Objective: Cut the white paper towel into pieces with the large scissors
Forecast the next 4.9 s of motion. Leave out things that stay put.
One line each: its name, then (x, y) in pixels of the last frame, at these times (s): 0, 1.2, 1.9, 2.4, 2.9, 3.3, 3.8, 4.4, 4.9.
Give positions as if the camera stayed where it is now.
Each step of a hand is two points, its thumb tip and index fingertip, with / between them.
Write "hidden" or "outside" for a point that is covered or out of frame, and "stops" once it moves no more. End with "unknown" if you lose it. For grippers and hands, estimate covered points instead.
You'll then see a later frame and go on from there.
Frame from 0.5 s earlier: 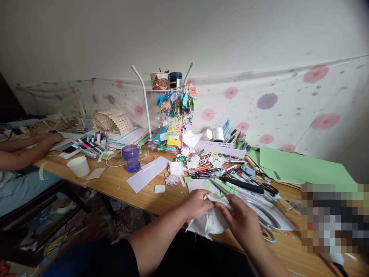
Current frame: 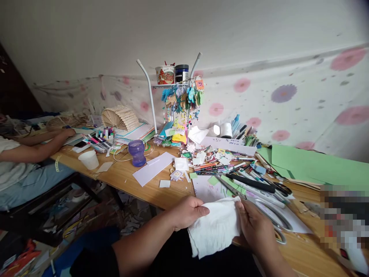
white paper towel: (214, 226) (226, 205) (215, 202) (214, 201) (212, 202) (218, 206) (214, 213) (227, 197) (221, 197)
left hand: (212, 211)/(199, 217) (224, 193)/(222, 189) (212, 186)/(212, 186) (213, 193)/(214, 184) (209, 188)/(211, 184) (217, 199)/(218, 192) (209, 186)/(210, 186) (209, 188)/(222, 194) (219, 187)/(220, 184)
right hand: (238, 203)/(234, 200) (235, 185)/(234, 181) (221, 205)/(220, 194) (225, 210)/(219, 205) (218, 212)/(214, 211) (222, 208)/(221, 194) (226, 203)/(227, 214) (239, 192)/(237, 195) (232, 196)/(230, 200)

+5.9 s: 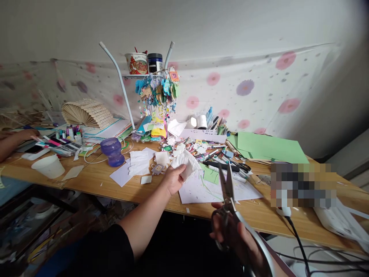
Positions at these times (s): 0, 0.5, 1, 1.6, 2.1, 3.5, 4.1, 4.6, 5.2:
white paper towel: (184, 162) (189, 165) (190, 170) (190, 175) (193, 179) (193, 185) (197, 189) (199, 186) (200, 184)
large silver scissors: (231, 209) (223, 221) (222, 218) (215, 218) (216, 215) (228, 187) stops
left hand: (187, 165)/(185, 163) (191, 167)/(188, 159) (192, 173)/(189, 165) (192, 178)/(190, 168) (195, 182)/(195, 172) (195, 182)/(195, 174) (195, 182)/(195, 177) (145, 155)/(141, 150) (199, 180)/(198, 178)
right hand: (235, 222)/(215, 205) (233, 223)/(205, 220) (223, 214)/(203, 215) (231, 219)/(201, 215) (223, 212)/(201, 208) (215, 182)/(215, 175) (207, 184)/(207, 187) (208, 183)/(208, 185) (209, 184)/(208, 181)

